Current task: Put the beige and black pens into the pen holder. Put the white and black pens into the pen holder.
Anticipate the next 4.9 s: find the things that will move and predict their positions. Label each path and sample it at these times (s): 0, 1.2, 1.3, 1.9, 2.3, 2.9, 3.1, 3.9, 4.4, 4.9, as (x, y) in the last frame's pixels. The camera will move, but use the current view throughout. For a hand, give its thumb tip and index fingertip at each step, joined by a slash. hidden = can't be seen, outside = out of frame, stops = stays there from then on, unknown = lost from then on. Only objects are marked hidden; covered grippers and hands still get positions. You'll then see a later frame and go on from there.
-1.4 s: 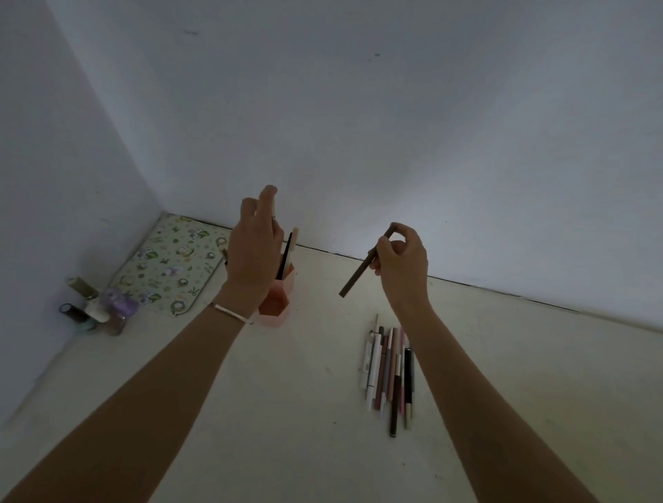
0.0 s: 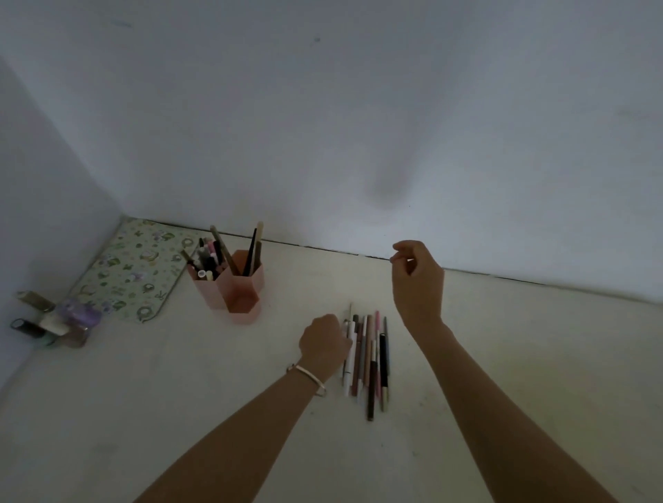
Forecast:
white patterned pen: (345, 337) (261, 262) (230, 231) hidden hidden hidden hidden hidden hidden hidden
white pen with black cap: (350, 355) (350, 355) (352, 297) (295, 234) (258, 252) stops
thin beige pen: (349, 316) (349, 316) (349, 316) (349, 316) (349, 316) (346, 327) (345, 271) (216, 205) (220, 228) (224, 249)
white pen with dark gray cap: hidden hidden (352, 351) (352, 351) (352, 351) (352, 351) (352, 351) (314, 268) (259, 240) hidden
left hand: (348, 337)/(333, 332) (269, 252)/(250, 212) (240, 219)/(224, 190) (226, 227)/(216, 211) (211, 224)/(212, 192) (344, 338)/(335, 334) (343, 288)/(336, 290) (225, 206)/(186, 152) (223, 213)/(212, 197) (287, 247)/(290, 236)
right hand: (403, 262)/(395, 250) (354, 325)/(356, 312) (355, 292)/(361, 280) (305, 222)/(311, 210) (266, 256)/(259, 243) (404, 277)/(392, 269) (385, 302)/(379, 298) (341, 247)/(340, 240) (289, 230)/(293, 223) (329, 253)/(321, 231)

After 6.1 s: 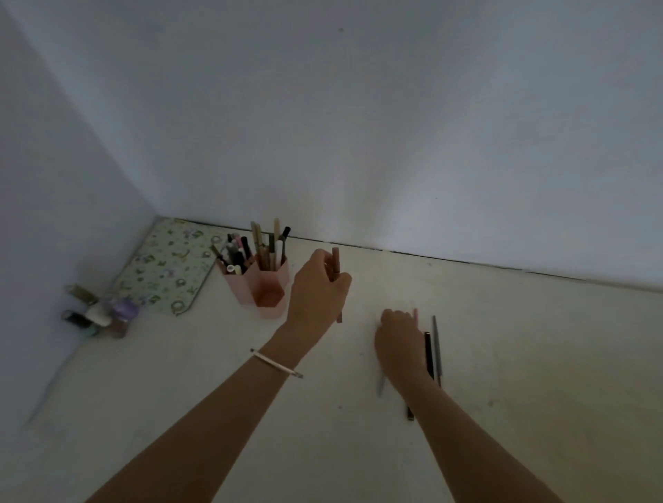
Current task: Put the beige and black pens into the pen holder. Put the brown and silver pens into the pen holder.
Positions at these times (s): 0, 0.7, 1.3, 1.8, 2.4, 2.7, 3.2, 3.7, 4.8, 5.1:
reddish brown pen: (338, 285) (330, 286) (252, 220) (261, 249) hidden hidden hidden hidden hidden hidden
thin silver pen: (383, 375) (387, 358) (363, 239) (279, 228) hidden hidden hidden hidden hidden hidden
light brown pencil: (391, 347) (391, 347) (391, 347) (391, 347) (391, 347) (401, 366) (370, 298) (277, 229) hidden hidden
dusty pink pen: (405, 351) (405, 351) (405, 351) (405, 351) (405, 351) (405, 351) (409, 350) (358, 259) hidden hidden
left hand: (342, 275)/(338, 270) (335, 276)/(333, 269) (258, 223)/(250, 197) (228, 209)/(226, 184) (367, 296)/(364, 301) (392, 336)/(380, 331) (368, 294)/(363, 288) (284, 226)/(264, 189) (339, 270)/(343, 251) (428, 343)/(407, 342)
right hand: (391, 323)/(385, 322) (382, 330)/(384, 325) (387, 225)/(403, 195) (302, 223)/(311, 204) (402, 253)/(402, 218) (442, 292)/(435, 268) (413, 315)/(417, 324) (371, 240)/(370, 238) (368, 240)/(360, 215) (433, 274)/(420, 259)

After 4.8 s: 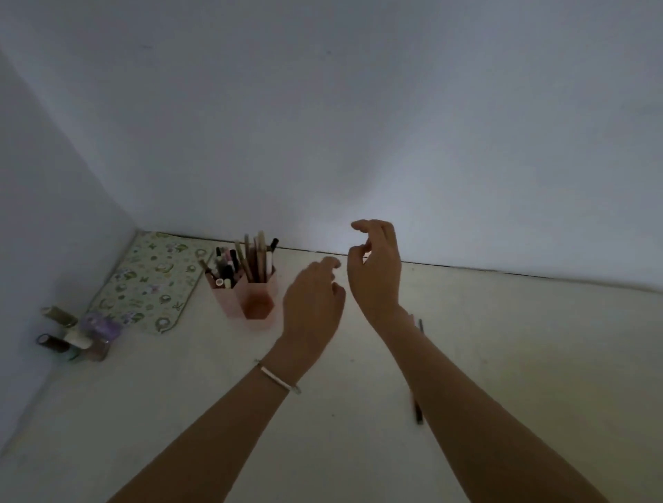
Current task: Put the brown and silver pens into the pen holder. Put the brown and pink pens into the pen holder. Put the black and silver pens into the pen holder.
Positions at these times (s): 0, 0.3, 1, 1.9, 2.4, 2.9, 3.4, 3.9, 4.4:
dark pen with silver cap: (417, 409) (417, 409) (398, 312) hidden hidden hidden hidden hidden hidden
pink and silver pen: (414, 356) (414, 356) (414, 356) (329, 254) (276, 262) stops
black pen with beige end: (440, 373) (440, 373) (440, 373) (440, 373) (440, 373) (440, 373) (495, 373) (458, 311) (369, 250)
slim silver-gray pen: (422, 328) (422, 328) (422, 328) (422, 328) (422, 328) (422, 328) (422, 328) (502, 337) (400, 291)
left hand: (334, 280)/(337, 261) (420, 347)/(400, 347) (384, 319)/(374, 315) (252, 254)/(249, 238) (225, 254)/(228, 230) (388, 280)/(401, 263) (482, 355)/(490, 348) (439, 330)/(450, 308) (367, 249)/(361, 224)
right hand: (361, 250)/(353, 226) (423, 281)/(411, 266) (427, 314)/(428, 318) (353, 238)/(363, 224) (286, 261)/(280, 253) (418, 271)/(411, 247) (539, 321)/(531, 296) (509, 330)/(511, 315) (400, 276)/(406, 248)

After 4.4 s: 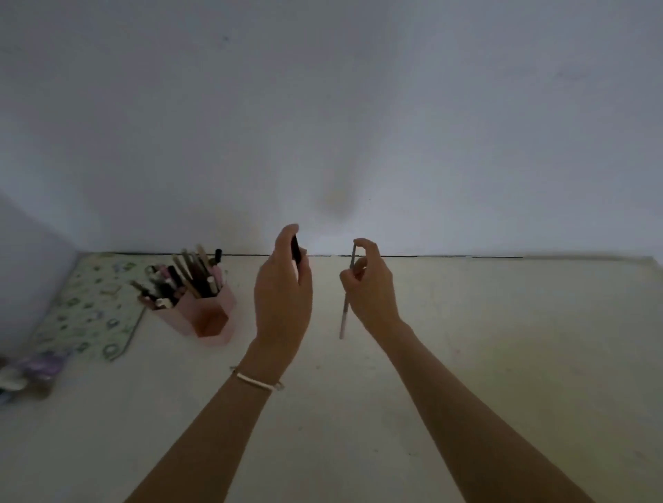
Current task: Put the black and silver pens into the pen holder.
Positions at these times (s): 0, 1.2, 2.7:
black pen with beige end: (296, 254) (194, 304) (194, 304)
slim silver-gray pen: (348, 290) (217, 256) hidden
left hand: (303, 251)/(292, 225) (125, 233)/(127, 229) (163, 307)/(144, 253)
right hand: (348, 273)/(352, 244) (244, 246)/(254, 215) (210, 339)/(237, 324)

